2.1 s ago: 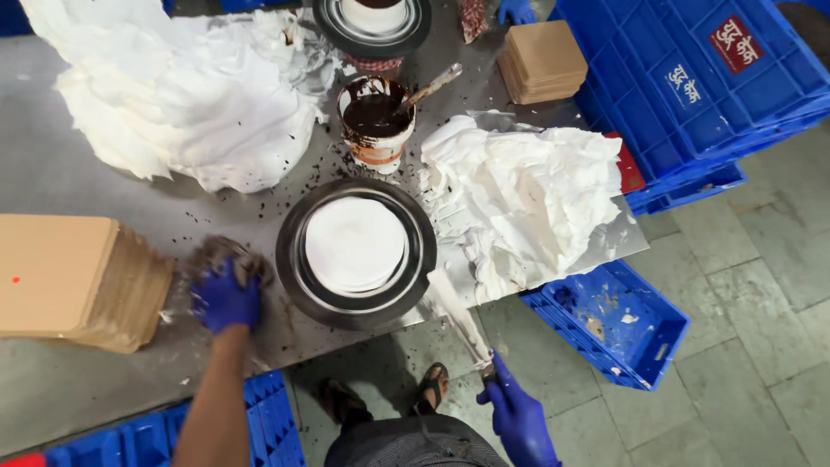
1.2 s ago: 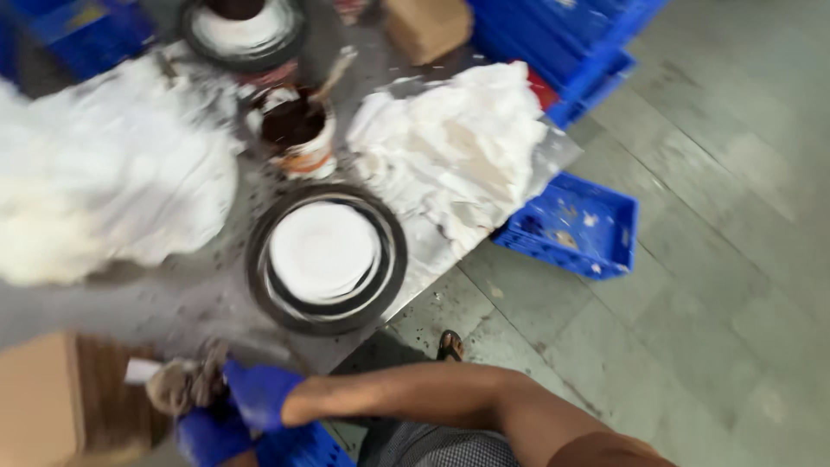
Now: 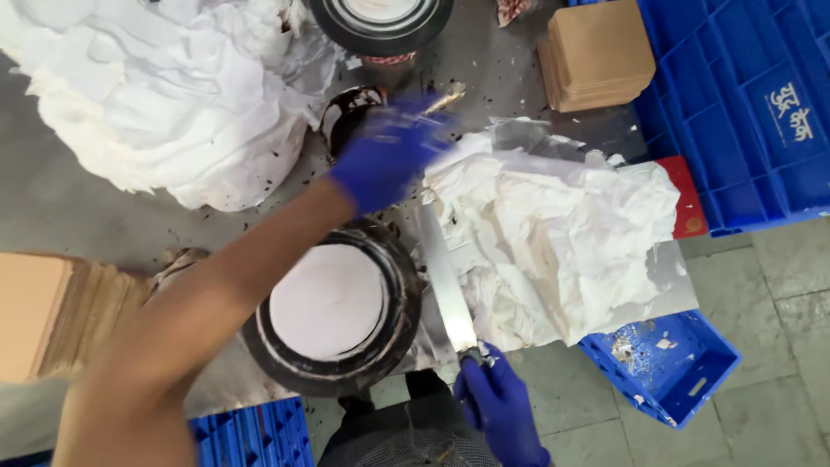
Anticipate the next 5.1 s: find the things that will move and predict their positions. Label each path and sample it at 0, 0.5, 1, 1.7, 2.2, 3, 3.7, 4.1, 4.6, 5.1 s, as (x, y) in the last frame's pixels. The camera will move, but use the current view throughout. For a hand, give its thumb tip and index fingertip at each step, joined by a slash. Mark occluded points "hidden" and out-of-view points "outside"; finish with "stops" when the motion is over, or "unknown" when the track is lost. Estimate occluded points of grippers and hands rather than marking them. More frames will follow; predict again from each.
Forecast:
metal icing spatula: (453, 305) (453, 300) (436, 310) (437, 343) (473, 354) (448, 334) (384, 322) (389, 324) (384, 332) (382, 337)
chocolate-coated ladle: (434, 104) (375, 118) (309, 133) (273, 229) (261, 345) (321, 152) hidden hidden hidden hidden
round frosted cake: (327, 302) (327, 302) (327, 302) (327, 302) (327, 302) (327, 302) (345, 281) (341, 280) (348, 278) (350, 270)
left hand: (414, 168)/(439, 151) (305, 100)/(304, 103) (266, 141)/(266, 142) (229, 267)/(236, 256) (222, 401)/(212, 388) (296, 163)/(298, 167) (268, 332)/(281, 329) (252, 332)/(264, 325) (322, 385)/(332, 379) (367, 411)/(377, 403)
right hand: (467, 362)/(460, 357) (470, 359)/(462, 352) (443, 372)/(438, 360) (438, 413)/(432, 403) (484, 421)/(475, 412) (448, 397)/(449, 368) (421, 371)/(409, 347) (427, 376)/(418, 352) (422, 383)/(413, 359) (421, 387)/(412, 364)

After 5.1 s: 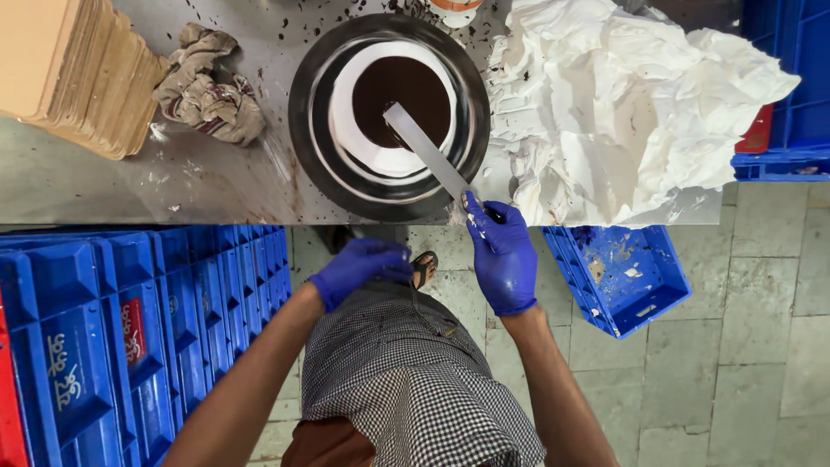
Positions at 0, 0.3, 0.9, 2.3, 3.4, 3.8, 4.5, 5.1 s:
metal icing spatula: (441, 167) (440, 168) (438, 171) (575, 97) (446, 189) stops
left hand: (397, 247)/(403, 246) (298, 161)/(315, 165) (317, 180)/(330, 179) (371, 210)/(373, 203) (309, 178)/(365, 171) (321, 185)/(367, 175) (318, 191)/(369, 185) (318, 196)/(366, 194)
right hand: (470, 225)/(469, 200) (470, 227)/(468, 202) (468, 229)/(468, 203) (570, 155)/(576, 137) (492, 211)/(447, 182) (486, 206)/(445, 177) (477, 203)/(442, 178) (479, 204)/(450, 180)

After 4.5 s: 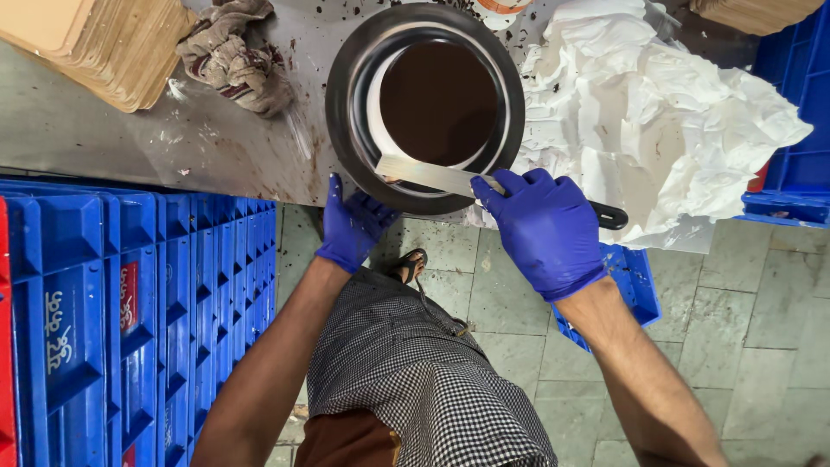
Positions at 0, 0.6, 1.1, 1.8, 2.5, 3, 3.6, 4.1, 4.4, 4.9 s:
metal icing spatula: (480, 185) (483, 185) (488, 191) (575, 215) (541, 225) (493, 197) (542, 226) (515, 291) (475, 240) (466, 209)
left hand: (334, 174)/(385, 174) (332, 179)/(379, 183) (329, 185)/(372, 190) (328, 191)/(373, 194) (325, 129)/(356, 125) (421, 275)/(421, 271) (381, 227)/(385, 216) (400, 204)/(401, 198) (445, 209)/(444, 200) (278, 104)/(303, 94)
right hand: (512, 207)/(480, 177) (514, 208)/(487, 180) (520, 215)/(493, 191) (572, 256)/(581, 249) (520, 281)/(533, 261) (487, 248)/(504, 215) (520, 265)/(530, 254) (507, 323)/(514, 312) (503, 283)/(503, 260) (497, 265)/(496, 244)

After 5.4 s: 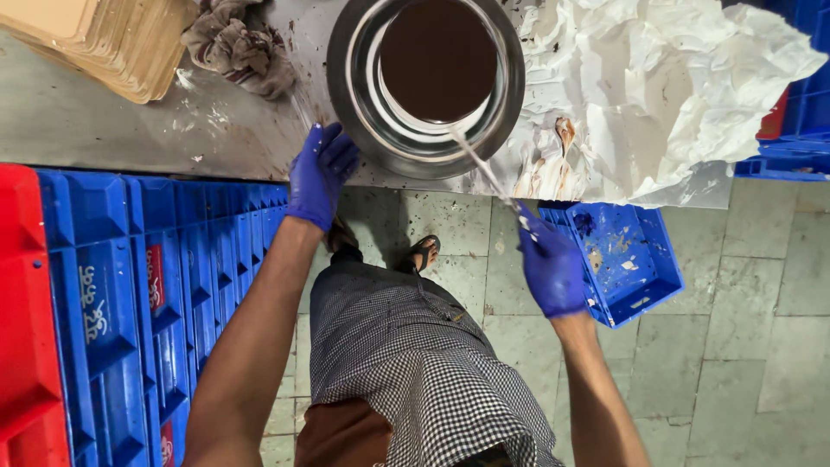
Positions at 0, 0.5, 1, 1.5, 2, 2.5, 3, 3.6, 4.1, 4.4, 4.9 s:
metal icing spatula: (493, 182) (497, 214) (613, 218) (499, 133) (424, 150) (354, 209) (478, 176) (459, 149) (420, 73) (438, 90) (489, 68)
round frosted cake: (438, 62) (430, 67) (430, 67) (430, 67) (384, 81) (285, 161) (282, 114) outside outside outside hidden
square red and brown cake board: (45, 16) (45, 16) outside (239, 207) (321, 130) (275, 172) (315, 113) outside outside outside outside
left hand: (318, 127)/(342, 126) (343, 150)/(345, 151) outside (179, 207)/(175, 194) (265, 125)/(309, 110) (193, 183)/(249, 149) (242, 147)/(256, 123) (209, 28)/outside outside outside outside
right hand: (527, 235)/(527, 218) (500, 237)/(490, 239) (586, 261)/(567, 255) (504, 162)/(511, 136) (435, 173)/(435, 149) (373, 220)/(371, 228) (559, 210)/(553, 188) (507, 173)/(481, 183) (454, 113)/(444, 113) (464, 118)/(459, 116) (493, 126)/(480, 135)

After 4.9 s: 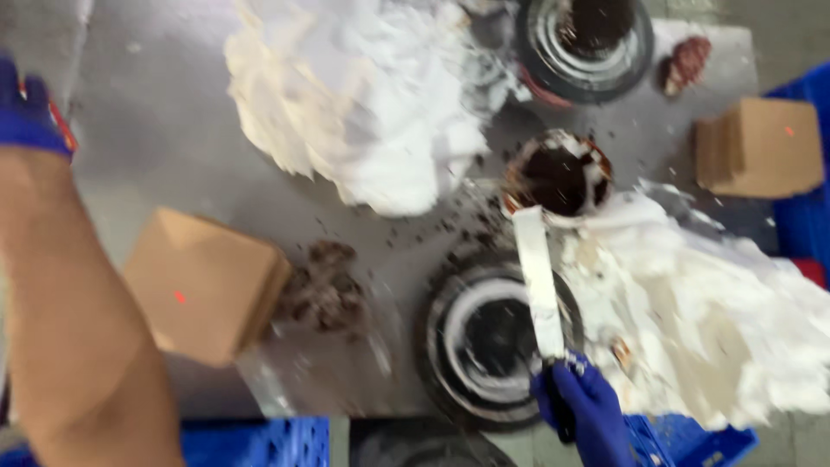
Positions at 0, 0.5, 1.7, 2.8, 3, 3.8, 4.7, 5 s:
metal icing spatula: (545, 311) (576, 338) (584, 386) outside outside outside (548, 379) (631, 431)
round chocolate sponge layer: hidden hidden hidden outside outside hidden (503, 322) (491, 311)
left hand: outside/(12, 18) (412, 280)/(413, 281) outside outside outside outside (496, 308)/(490, 290) (482, 296)/(476, 286)
right hand: (557, 370)/(544, 375) (599, 393)/(598, 367) (581, 431)/(594, 410) outside outside outside (563, 458)/(570, 423) outside/(633, 447)

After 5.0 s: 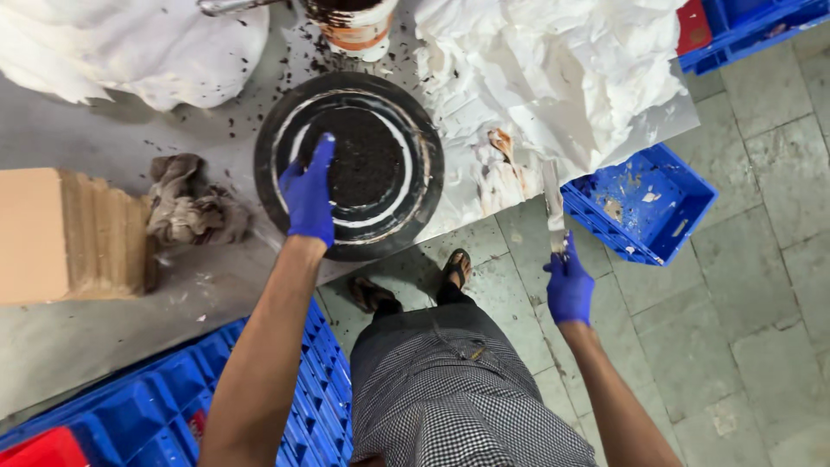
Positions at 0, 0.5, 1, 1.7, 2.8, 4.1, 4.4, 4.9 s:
metal icing spatula: (555, 221) (475, 224) (522, 189) (498, 179) (545, 179) (420, 176) (412, 192) (405, 189)
left hand: (325, 142)/(327, 140) (305, 158)/(299, 138) (332, 166)/(325, 158) (296, 237)/(301, 235) (283, 220)/(286, 214) (256, 225)/(255, 210) (278, 227)/(296, 232) (284, 228)/(297, 225)
right hand: (550, 258)/(562, 234) (496, 250)/(493, 246) (548, 232)/(538, 259) (562, 233)/(535, 198) (565, 207)/(551, 218) (462, 222)/(463, 215) (463, 233)/(443, 214) (445, 231)/(433, 212)

